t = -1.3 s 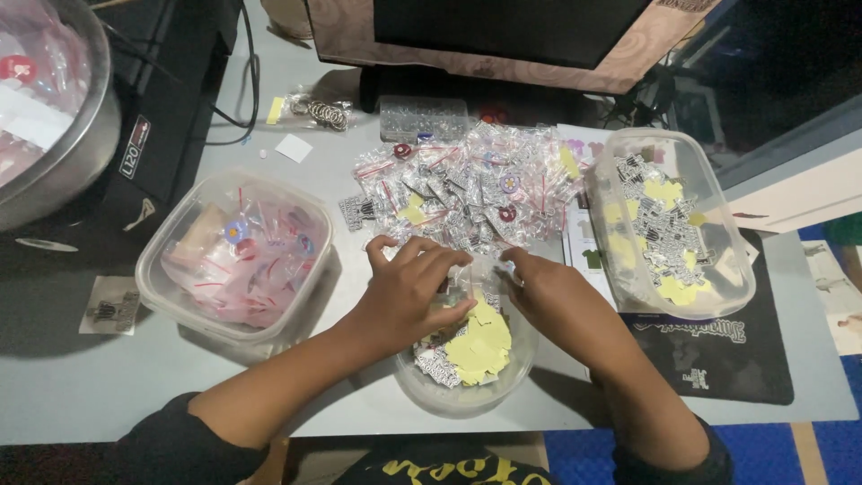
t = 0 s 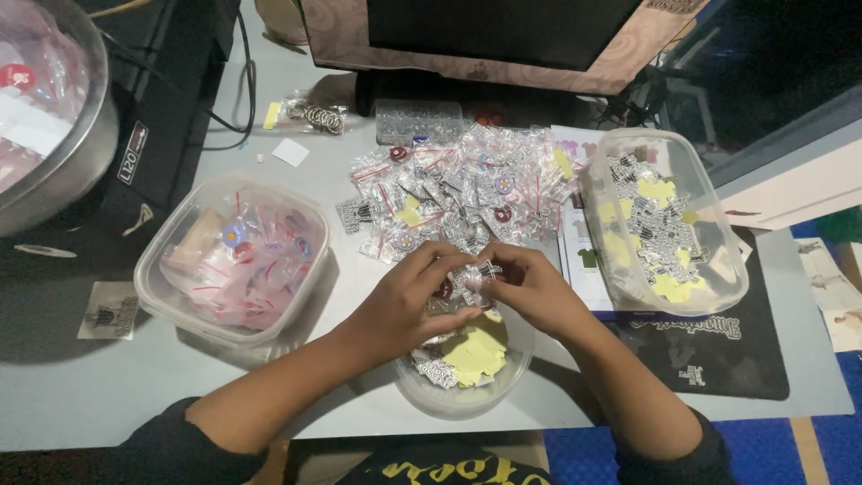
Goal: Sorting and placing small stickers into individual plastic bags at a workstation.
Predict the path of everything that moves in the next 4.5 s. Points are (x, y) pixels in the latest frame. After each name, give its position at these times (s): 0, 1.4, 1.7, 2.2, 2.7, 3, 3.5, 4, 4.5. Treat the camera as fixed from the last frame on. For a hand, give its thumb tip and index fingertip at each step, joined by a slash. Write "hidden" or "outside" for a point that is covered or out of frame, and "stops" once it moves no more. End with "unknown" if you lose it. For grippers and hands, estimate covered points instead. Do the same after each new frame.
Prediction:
small clear plastic bag with red badge and patterned sticker: (461, 286) (451, 269) (456, 272) (457, 265) (455, 262) (453, 266) (459, 274) (453, 268) (466, 273)
left hand: (478, 311)/(479, 258) (451, 285)/(449, 237) (458, 288)/(455, 241) (448, 280)/(444, 242) (450, 280)/(443, 233) (450, 285)/(445, 234) (463, 299)/(457, 243) (445, 274)/(445, 242) (450, 278)/(466, 251)
right hand: (479, 288)/(470, 275) (476, 278)/(475, 272) (476, 271)/(478, 272) (476, 288)/(477, 278) (467, 277)/(469, 262) (463, 285)/(466, 269) (466, 284)/(479, 278) (472, 279)/(472, 267) (475, 275)/(491, 272)

